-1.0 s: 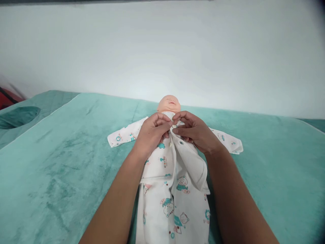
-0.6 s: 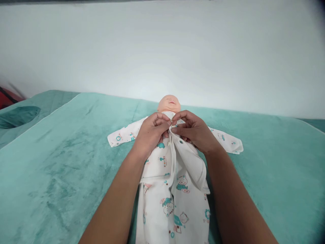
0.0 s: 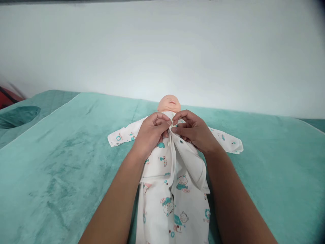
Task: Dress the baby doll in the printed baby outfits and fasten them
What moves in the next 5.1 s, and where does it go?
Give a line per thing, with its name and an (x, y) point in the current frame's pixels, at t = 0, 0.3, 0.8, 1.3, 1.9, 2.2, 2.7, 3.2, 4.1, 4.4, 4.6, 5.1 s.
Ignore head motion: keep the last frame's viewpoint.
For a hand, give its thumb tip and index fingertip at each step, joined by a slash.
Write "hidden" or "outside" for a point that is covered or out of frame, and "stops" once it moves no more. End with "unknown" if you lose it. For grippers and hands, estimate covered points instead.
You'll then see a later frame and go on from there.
left hand: (173, 122)/(170, 122) (173, 122)/(170, 122) (173, 123)/(170, 123) (173, 122)/(170, 122) (174, 122)/(170, 123) (174, 122)/(170, 123) (172, 123)/(169, 123) (172, 123)/(169, 122) (176, 148)/(172, 150) (175, 147)/(169, 150) (174, 145)/(171, 150) (179, 142)/(176, 145)
right hand: (172, 128)/(175, 122) (173, 128)/(175, 121) (172, 128)/(175, 121) (173, 128)/(176, 121) (174, 125)/(176, 121) (176, 123)/(177, 120) (176, 123)/(178, 120) (174, 123)/(177, 120) (177, 146)/(196, 150) (177, 142)/(187, 151) (180, 140)/(188, 150) (182, 139)/(183, 146)

